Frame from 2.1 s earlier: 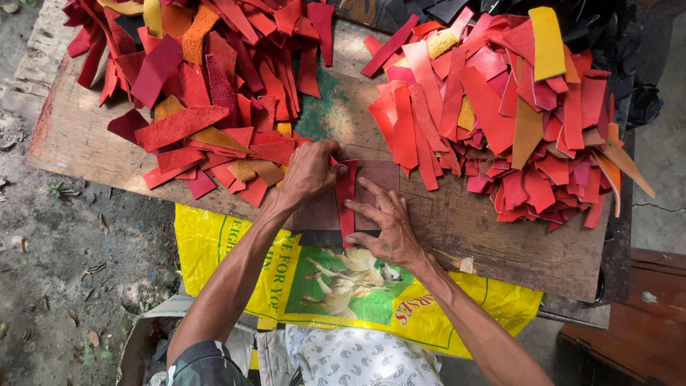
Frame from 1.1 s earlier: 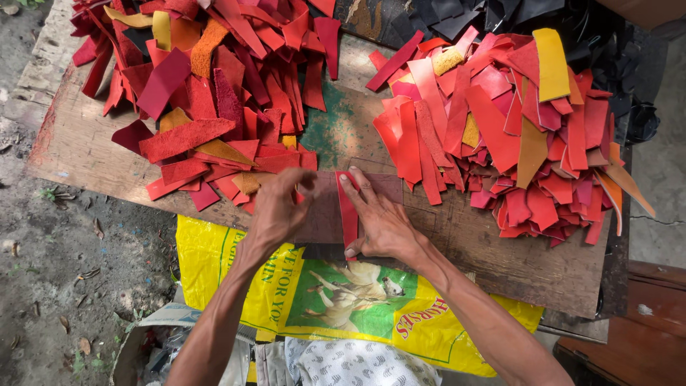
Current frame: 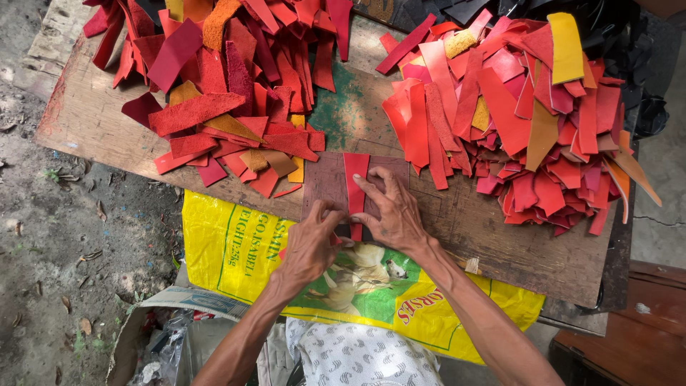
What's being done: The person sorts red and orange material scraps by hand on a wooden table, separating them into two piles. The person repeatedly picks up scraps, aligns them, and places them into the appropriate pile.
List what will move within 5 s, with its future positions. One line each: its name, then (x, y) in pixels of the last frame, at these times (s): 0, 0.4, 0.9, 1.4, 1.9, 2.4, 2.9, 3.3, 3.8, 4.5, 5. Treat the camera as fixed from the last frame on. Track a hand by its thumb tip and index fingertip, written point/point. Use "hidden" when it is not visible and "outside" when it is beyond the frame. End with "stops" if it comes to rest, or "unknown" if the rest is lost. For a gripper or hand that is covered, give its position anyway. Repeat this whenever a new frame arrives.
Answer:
dark red tapered leather strip: (356, 193) (357, 192) (353, 192) (353, 180) (350, 189) (354, 188) (358, 192) (485, 138) (501, 125) hidden hidden
bright red triangular leather scrap: (330, 231) (330, 238) (330, 236) (294, 229) (295, 220) (297, 216) (333, 177) (338, 185) (354, 174) (373, 176) (480, 96)
left hand: (351, 244)/(345, 220) (331, 243)/(342, 215) (340, 241)/(342, 215) (347, 214)/(355, 183) (344, 225)/(353, 186) (340, 222)/(353, 177) (333, 182)/(317, 148) (327, 177)/(326, 165) (351, 184)/(340, 154) (368, 181)/(362, 167) (282, 165)/(291, 132)
right hand: (356, 221)/(356, 176) (353, 226)/(356, 181) (356, 218)/(355, 166) (366, 190)/(364, 145) (365, 188)/(363, 166) (371, 188)/(362, 158) (361, 191)/(370, 153) (498, 122)/(502, 83) (516, 113)/(533, 72) (403, 188)/(410, 147) (442, 146)/(458, 113)

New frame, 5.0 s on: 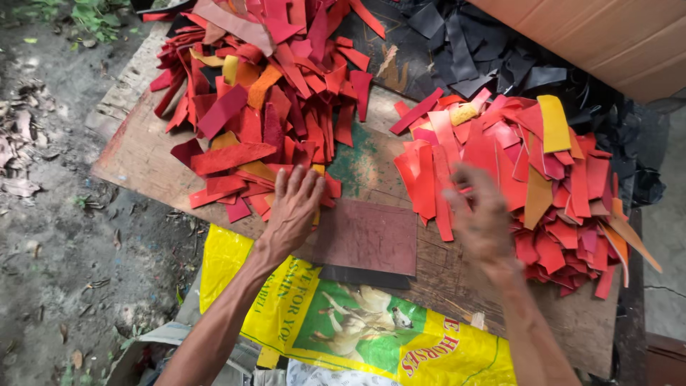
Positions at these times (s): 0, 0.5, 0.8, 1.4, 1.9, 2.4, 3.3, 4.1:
long brown leather strip: (235, 27) (235, 27) (235, 27) (213, 16) (233, 6) (295, 139) hidden hidden
long red-orange leather strip: hidden hidden hidden hidden hidden (382, 99) (382, 99) (375, 56)
crimson tapered leather scrap: (361, 92) (361, 92) (356, 89) (345, 70) (343, 88) hidden hidden hidden
narrow crimson leather strip: (416, 112) (416, 112) (416, 112) (416, 112) (416, 112) (416, 112) (416, 112) (411, 126)
bunch of red leather scraps: (313, 184) (329, 146) (292, 96) (311, 132) (311, 132) hidden hidden hidden
left hand: (307, 205)/(318, 177) (325, 167)/(325, 134) (305, 101)/(291, 73) (247, 48)/(259, 27) outside (279, 112)/(280, 90) (354, 164)/(353, 151) (367, 88)/(369, 78)
right hand: (445, 194)/(459, 168) (376, 136)/(380, 120) (353, 102)/(371, 91) (354, 76)/(358, 67) (347, 87)/(350, 74) (352, 148)/(356, 124) outside (418, 123)/(412, 107)

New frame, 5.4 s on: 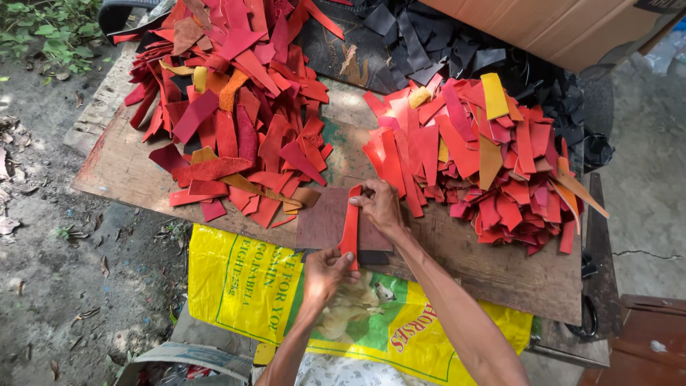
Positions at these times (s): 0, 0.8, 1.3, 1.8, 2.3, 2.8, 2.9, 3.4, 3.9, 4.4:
long red-orange leather strip: (350, 227) (353, 229) (435, 204) hidden hidden hidden hidden hidden hidden hidden
crimson tapered leather scrap: (302, 163) (302, 163) (302, 163) (302, 163) (311, 162) (338, 143) (323, 143) (447, 112) hidden hidden
red leather scrap: hidden hidden hidden hidden (273, 139) (276, 124) (303, 131) hidden hidden hidden
bright red leather strip: hidden hidden hidden hidden hidden hidden hidden (317, 125) (319, 127) (359, 124)
left hand: (350, 252)/(349, 259) (329, 275)/(333, 282) (318, 263)/(321, 266) (320, 261)/(322, 262) (272, 167)/(266, 155) (267, 129)/(270, 124) (301, 141)/(306, 138) (310, 148)/(309, 134) (325, 137)/(314, 120) (357, 137)/(358, 133)
right hand: (353, 200)/(358, 190) (356, 240)/(345, 224) (442, 197)/(436, 184) outside (315, 168)/(319, 155) (337, 161)/(337, 155) (327, 163)/(327, 155) (436, 140)/(453, 114) (412, 128)/(412, 115) (357, 152)/(363, 130)

